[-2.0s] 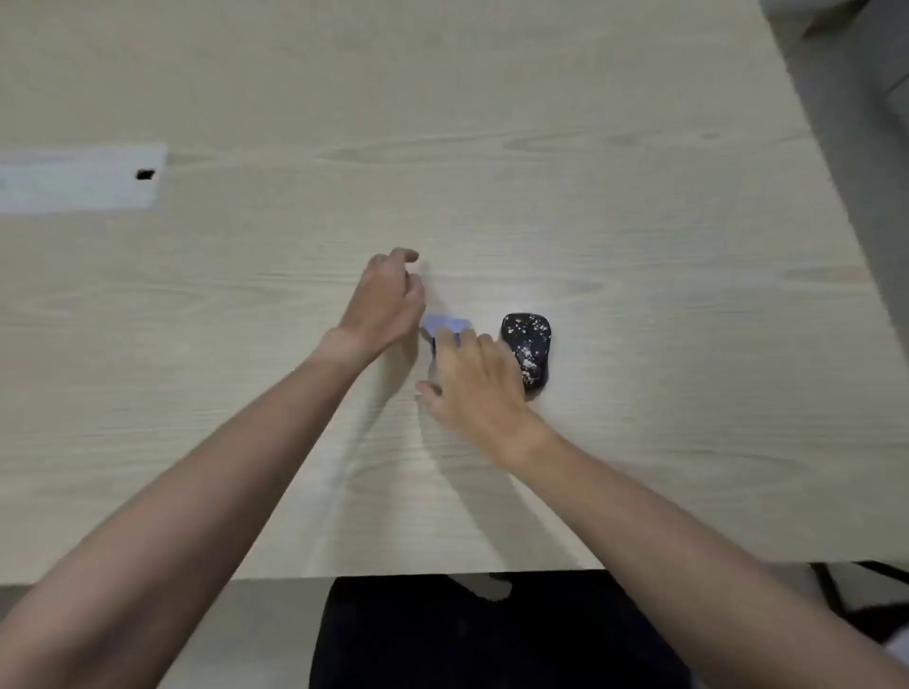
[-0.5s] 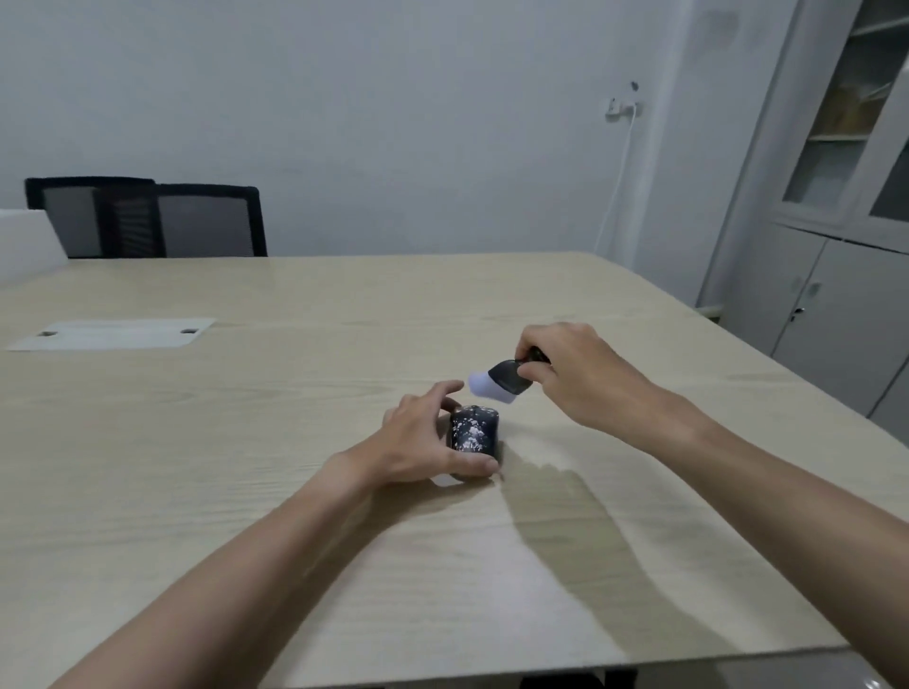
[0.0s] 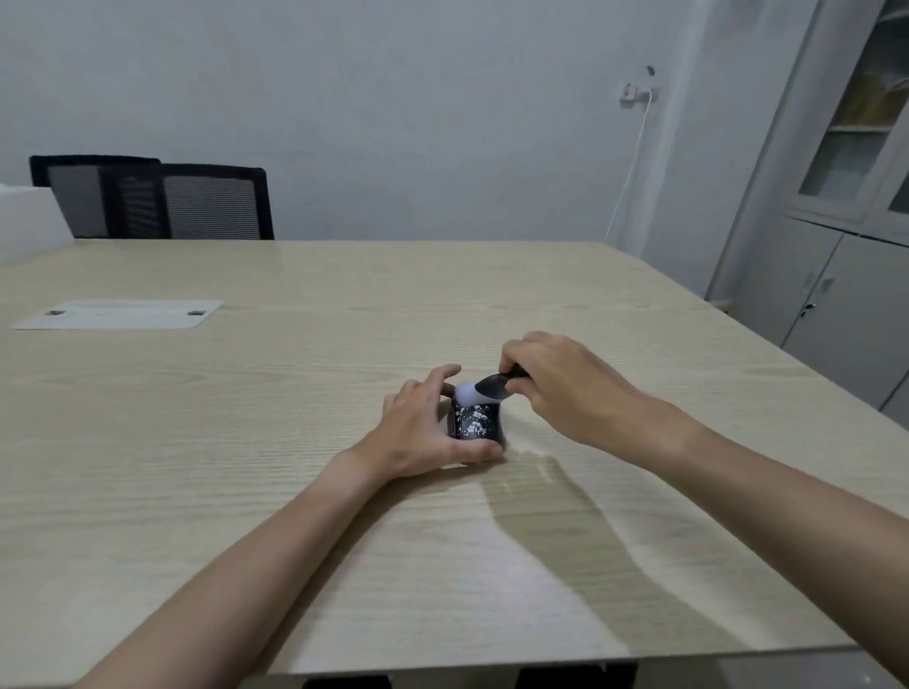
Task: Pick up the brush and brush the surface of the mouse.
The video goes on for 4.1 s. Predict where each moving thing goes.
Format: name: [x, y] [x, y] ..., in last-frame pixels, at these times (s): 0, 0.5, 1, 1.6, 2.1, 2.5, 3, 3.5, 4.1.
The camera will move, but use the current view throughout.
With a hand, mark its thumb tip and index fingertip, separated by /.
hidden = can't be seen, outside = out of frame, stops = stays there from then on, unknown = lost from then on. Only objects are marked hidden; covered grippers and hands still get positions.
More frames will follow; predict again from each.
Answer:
black computer mouse: [477, 422] [473, 419] [471, 408] [462, 400] [461, 385] [461, 384] [456, 381] [449, 384] [446, 381]
black-handled brush with lavender bristles: [491, 386] [510, 373] [509, 364] [500, 375] [498, 363] [507, 353] [493, 347] [454, 355] [464, 360]
left hand: [501, 449]/[465, 368] [501, 446]/[465, 367] [490, 427]/[458, 362] [463, 414]/[441, 360] [463, 402]/[445, 379] [459, 403]/[446, 372] [466, 399]/[436, 373] [471, 396]/[430, 394] [474, 392]/[425, 401]
right hand: [508, 377]/[505, 375] [535, 362]/[526, 362] [537, 356]/[524, 355] [526, 367]/[518, 369] [525, 357]/[515, 355] [535, 352]/[526, 353] [521, 346]/[512, 347] [472, 353]/[469, 355] [487, 354]/[474, 356]

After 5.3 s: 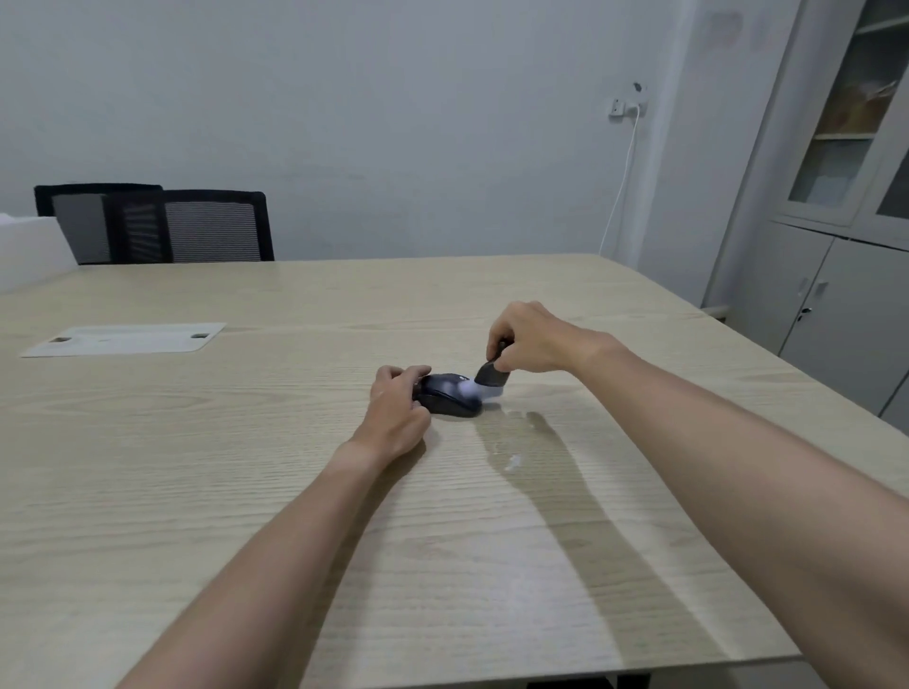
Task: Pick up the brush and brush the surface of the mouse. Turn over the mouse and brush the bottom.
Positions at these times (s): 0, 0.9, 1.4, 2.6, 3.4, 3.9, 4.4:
black computer mouse: [449, 396] [450, 396] [448, 405] [437, 403] [437, 396] [431, 403] [428, 402]
black-handled brush with lavender bristles: [491, 374] [497, 383] [505, 376] [480, 392] [460, 373] [468, 376] [474, 374]
left hand: [408, 411]/[424, 374] [417, 406]/[432, 377] [394, 411]/[432, 381] [441, 430]/[432, 400] [455, 419]/[422, 407] [421, 425]/[413, 375] [425, 427]/[415, 383]
right hand: [505, 359]/[492, 364] [515, 372]/[497, 368] [525, 366]/[508, 362] [494, 376]/[476, 376] [477, 366]/[467, 367] [488, 366]/[474, 366] [495, 357]/[478, 361]

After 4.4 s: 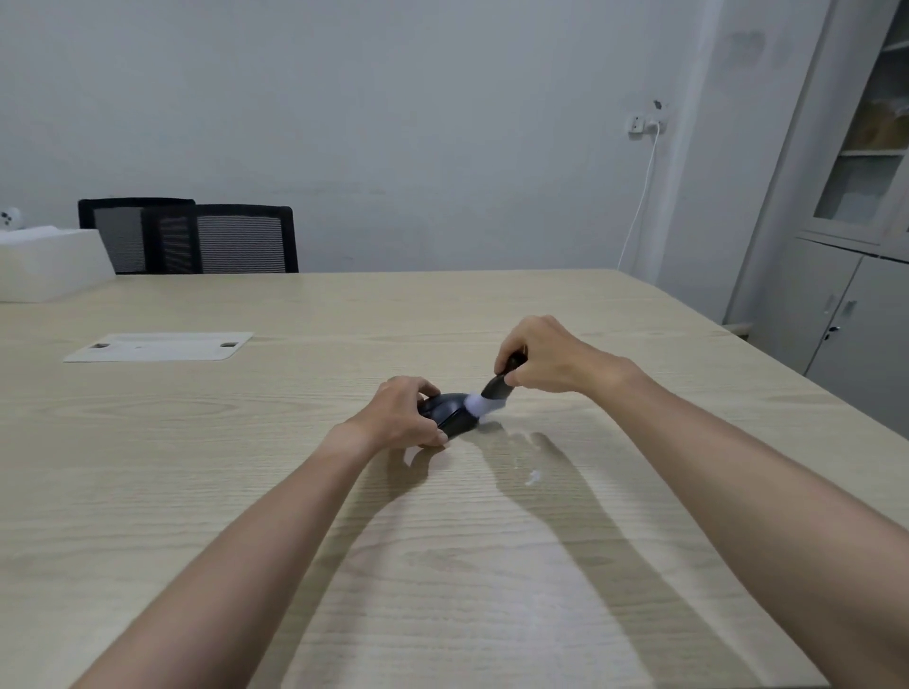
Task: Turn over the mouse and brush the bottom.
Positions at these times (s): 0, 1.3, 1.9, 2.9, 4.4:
black-handled brush with lavender bristles: [496, 388] [430, 389] [446, 381] [480, 386] [497, 388]
left hand: [446, 439]/[436, 395] [448, 440]/[396, 359] [448, 440]/[401, 362] [405, 422]/[432, 393] [444, 429]/[431, 414]
right hand: [516, 372]/[499, 375] [447, 378]/[432, 379] [458, 365]/[445, 368] [494, 382]/[485, 379] [513, 378]/[500, 378]

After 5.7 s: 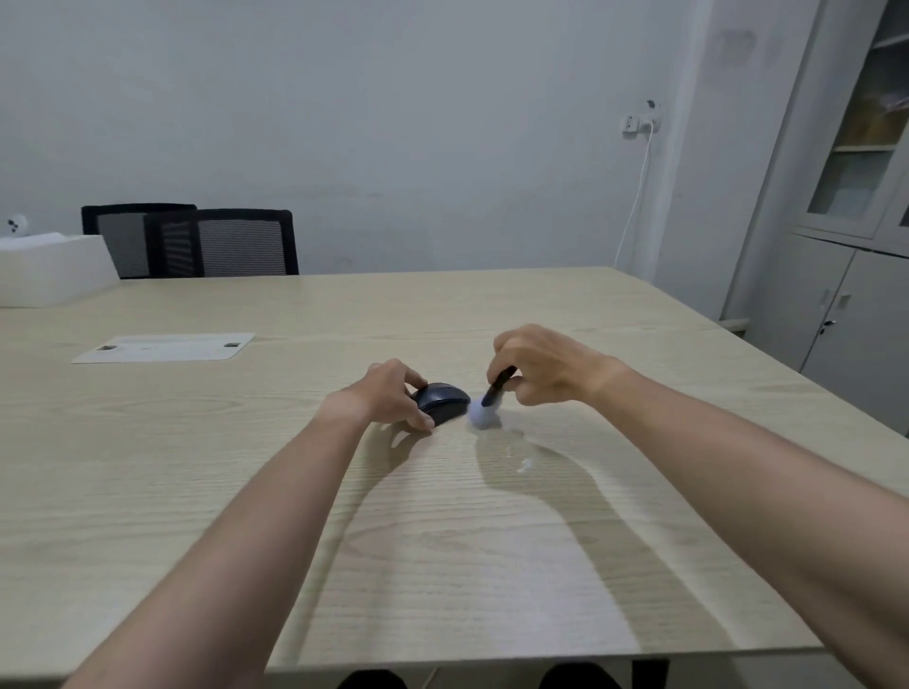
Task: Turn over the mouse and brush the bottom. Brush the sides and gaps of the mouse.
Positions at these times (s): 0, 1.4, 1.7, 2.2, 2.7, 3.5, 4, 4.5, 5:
black-handled brush with lavender bristles: [493, 392] [432, 389] [452, 382] [464, 368] [475, 383] [493, 403] [479, 396] [455, 385] [487, 403]
left hand: [433, 431]/[426, 395] [423, 432]/[421, 398] [386, 399]/[411, 387] [446, 404]/[439, 391] [448, 412]/[436, 397] [407, 414]/[455, 404] [400, 410]/[455, 407] [405, 411]/[450, 411] [401, 406]/[458, 411]
right hand: [515, 381]/[498, 392] [452, 382]/[440, 388] [470, 379]/[460, 380] [479, 367]/[475, 370] [493, 383]/[486, 385] [509, 394]/[491, 391] [494, 387]/[477, 386] [477, 378]/[457, 380] [500, 393]/[481, 396]

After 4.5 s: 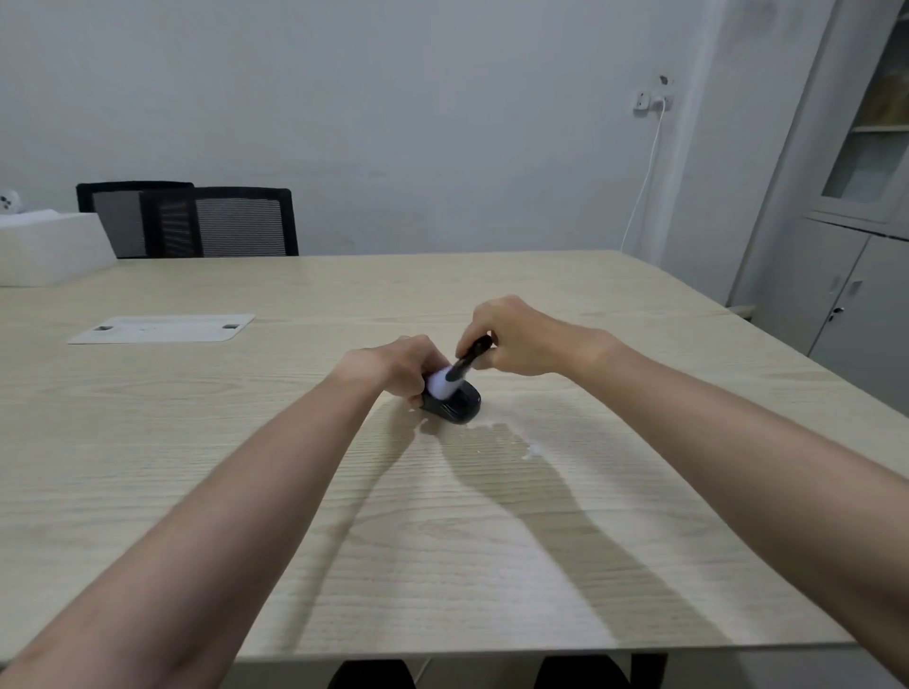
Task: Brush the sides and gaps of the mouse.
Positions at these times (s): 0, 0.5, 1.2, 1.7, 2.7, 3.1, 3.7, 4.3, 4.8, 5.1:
black computer mouse: [453, 401] [441, 402] [442, 405] [435, 407] [430, 411] [414, 402] [420, 401] [431, 390] stops
black-handled brush with lavender bristles: [459, 369] [492, 388] [473, 385] [481, 383] [458, 355] [467, 360] [455, 371] [464, 354] [463, 350] [474, 356]
left hand: [407, 395]/[454, 395] [403, 390]/[461, 396] [438, 374]/[423, 389] [434, 372]/[440, 379] [428, 409]/[430, 389] [444, 415]/[424, 389] [427, 420]/[409, 410] [432, 408]/[406, 400] [433, 406]/[406, 399] [433, 411]/[413, 401]
right hand: [482, 362]/[461, 364] [506, 378]/[486, 381] [492, 376]/[470, 375] [498, 371]/[477, 371] [469, 343]/[471, 348] [485, 346]/[483, 353] [472, 362]/[472, 365] [475, 345]/[478, 349] [476, 336]/[479, 340] [483, 345]/[488, 346]

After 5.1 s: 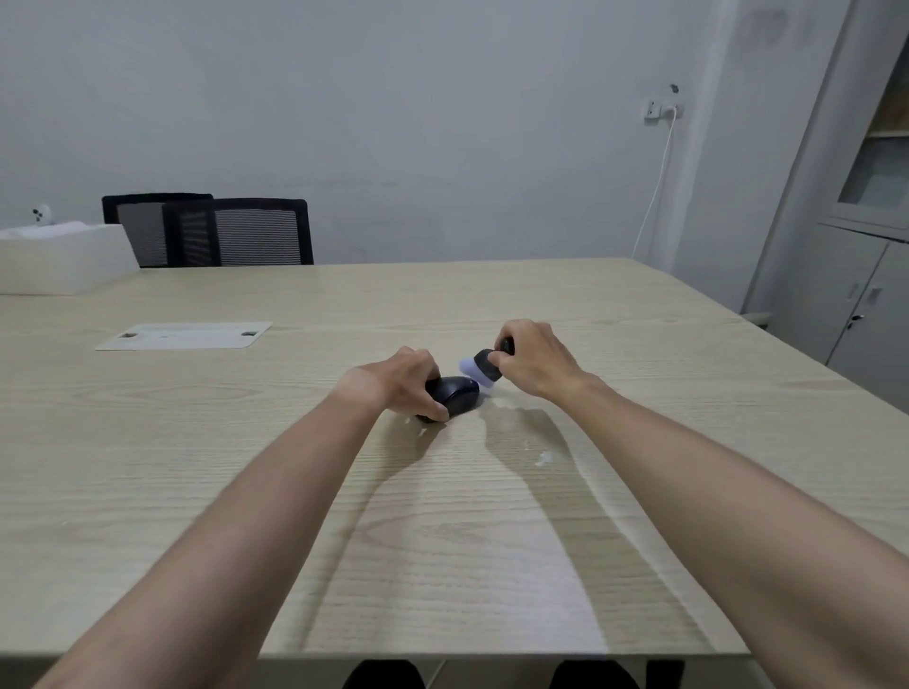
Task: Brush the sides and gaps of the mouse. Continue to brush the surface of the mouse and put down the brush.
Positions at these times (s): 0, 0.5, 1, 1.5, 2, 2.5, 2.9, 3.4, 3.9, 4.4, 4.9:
black computer mouse: [450, 396] [453, 399] [452, 404] [453, 408] [448, 401] [450, 400] [449, 403] [445, 413] stops
black-handled brush with lavender bristles: [487, 364] [486, 361] [487, 366] [468, 391] [475, 393] [487, 392] [488, 380] [472, 364] [466, 387] [481, 377] [484, 373]
left hand: [447, 417]/[427, 408] [433, 415]/[432, 405] [415, 414]/[453, 385] [419, 417]/[454, 387] [444, 421]/[448, 391] [445, 415]/[436, 401] [444, 419]/[438, 400] [395, 421]/[439, 394] [396, 412]/[453, 401] [417, 389]/[423, 375] [423, 394]/[424, 411]
right hand: [497, 353]/[501, 354] [500, 350]/[500, 356] [504, 354]/[502, 361] [478, 380]/[480, 382] [483, 387]/[495, 388] [494, 390]/[510, 391] [497, 374]/[506, 374] [480, 356]/[483, 357] [474, 373]/[481, 376] [488, 368]/[496, 370] [494, 361]/[501, 365]

